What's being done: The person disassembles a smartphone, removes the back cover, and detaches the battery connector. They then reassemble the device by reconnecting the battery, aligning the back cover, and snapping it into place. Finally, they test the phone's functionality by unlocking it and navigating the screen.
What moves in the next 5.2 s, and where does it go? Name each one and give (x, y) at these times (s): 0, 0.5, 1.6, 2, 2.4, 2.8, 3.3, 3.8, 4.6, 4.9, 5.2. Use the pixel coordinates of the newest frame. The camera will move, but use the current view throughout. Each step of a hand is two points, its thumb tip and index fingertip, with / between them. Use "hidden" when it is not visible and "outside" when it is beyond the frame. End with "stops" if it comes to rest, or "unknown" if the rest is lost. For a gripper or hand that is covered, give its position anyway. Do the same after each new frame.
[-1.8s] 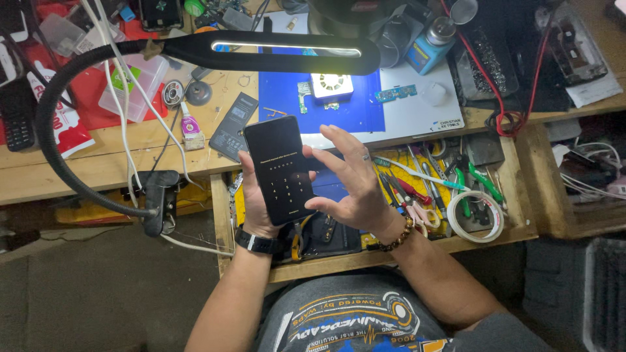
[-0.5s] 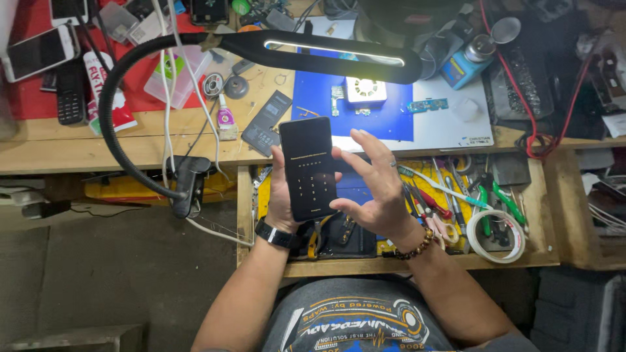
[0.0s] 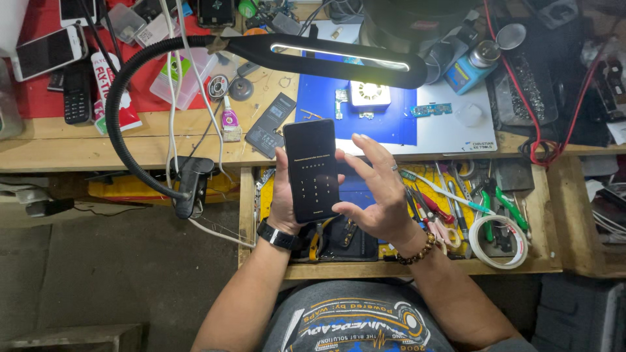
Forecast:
right hand: (330, 208)/(348, 154) (333, 203)/(351, 156) (322, 213)/(324, 198) (328, 210)/(324, 200) (328, 216)/(324, 202) (328, 215)/(325, 201) (328, 215)/(325, 203) (336, 205)/(328, 184) (333, 216)/(328, 182) (343, 197)/(329, 182) (345, 189)/(328, 180)

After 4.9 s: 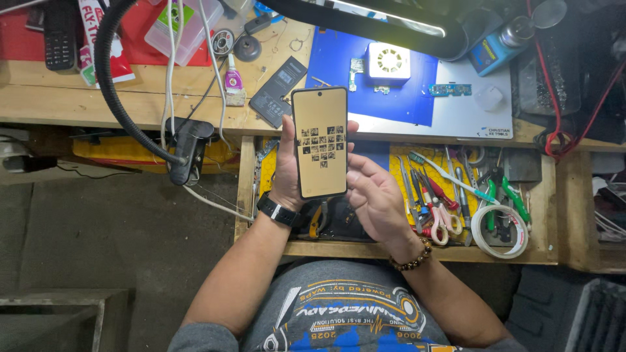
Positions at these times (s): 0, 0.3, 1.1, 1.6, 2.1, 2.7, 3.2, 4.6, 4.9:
black smartphone with exposed battery: (321, 143) (322, 142) (341, 141) (343, 140) (340, 140) (313, 136) (299, 135) stops
left hand: (279, 117)/(337, 108) (280, 115)/(337, 107) (309, 110)/(342, 107) (342, 124)/(339, 100) (367, 154)/(344, 125) (291, 134)/(335, 121) (268, 134)/(324, 122) stops
right hand: (353, 174)/(338, 156) (356, 166)/(338, 154) (369, 171)/(357, 154) (368, 173)/(360, 155) (356, 180)/(351, 160) (377, 177)/(377, 154) (359, 193)/(358, 183) (352, 197)/(352, 193) (348, 202)/(346, 196)

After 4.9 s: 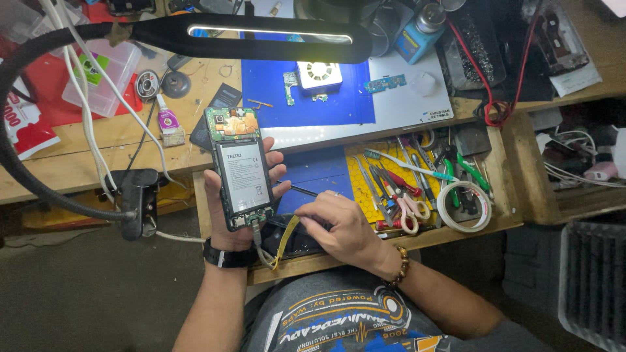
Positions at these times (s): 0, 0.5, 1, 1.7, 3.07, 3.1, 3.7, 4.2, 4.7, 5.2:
black smartphone with exposed battery: (241, 168) (245, 170) (239, 169) (238, 167) (216, 161) (213, 160) (199, 174) (213, 198) (229, 198) (226, 197)
white charging cable with yellow tie: (263, 257) (263, 257) (278, 249) (276, 250) (243, 317) (242, 321) (177, 232) stops
left hand: (201, 174)/(266, 143) (214, 181)/(269, 142) (218, 187)/(256, 140) (222, 186)/(253, 137) (199, 176)/(234, 130) (197, 176)/(231, 130) (183, 191)/(218, 144) (196, 212)/(232, 163) (212, 215)/(242, 170) (209, 213)/(235, 169)
right hand: (304, 219)/(301, 214) (282, 241)/(282, 223) (273, 231)/(274, 225) (272, 222)/(275, 224) (287, 345)/(269, 343) (288, 349)/(269, 350) (283, 291)/(278, 282) (309, 199)/(312, 186) (310, 196)/(316, 192) (317, 202)/(314, 192)

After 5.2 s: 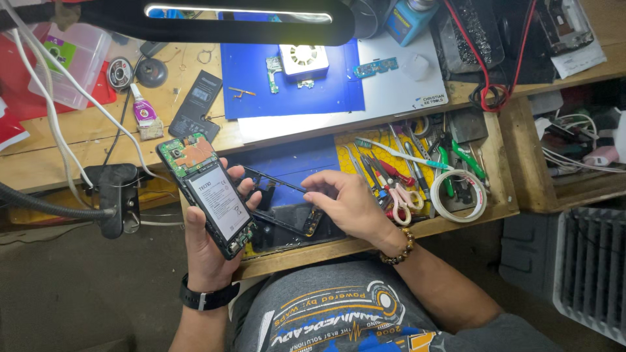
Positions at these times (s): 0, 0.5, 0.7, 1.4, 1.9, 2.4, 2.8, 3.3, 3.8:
black smartphone with exposed battery: (208, 195) (212, 195) (219, 191) (245, 187) (261, 190) (271, 190) stops
black phone back frame: (276, 200) (297, 175) (305, 160) (305, 170) (315, 184) (317, 188) (315, 188) (313, 192) (313, 181)
left hand: (187, 214)/(219, 164) (194, 212)/(222, 164) (203, 213)/(229, 156) (227, 204)/(258, 157) (248, 206)/(275, 161) (262, 208)/(285, 162) (266, 205)/(286, 161) (260, 206)/(283, 162) (262, 202)/(284, 166)
right hand: (307, 197)/(304, 186) (340, 184)/(336, 172) (348, 174)/(346, 161) (343, 184)/(340, 171) (329, 185)/(327, 163) (324, 179)/(324, 163) (321, 183)/(319, 175) (314, 187)/(313, 178) (315, 175)/(314, 170)

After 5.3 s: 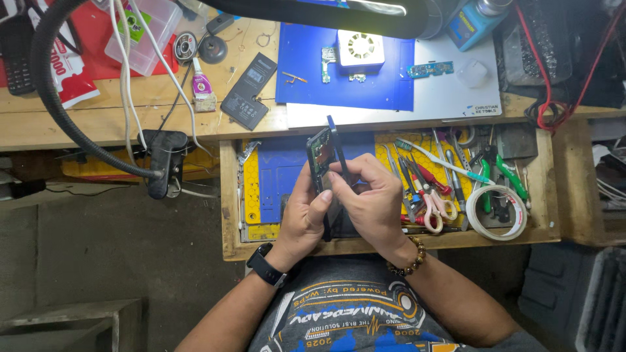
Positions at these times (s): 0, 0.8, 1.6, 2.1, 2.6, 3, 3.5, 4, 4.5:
left hand: (329, 192)/(324, 153) (325, 194)/(326, 161) (324, 195)/(319, 161) (324, 195)/(318, 161) (323, 195)/(319, 162) (323, 195)/(320, 162) (321, 194)/(319, 162) (322, 195)/(320, 162) (322, 196)/(322, 167)

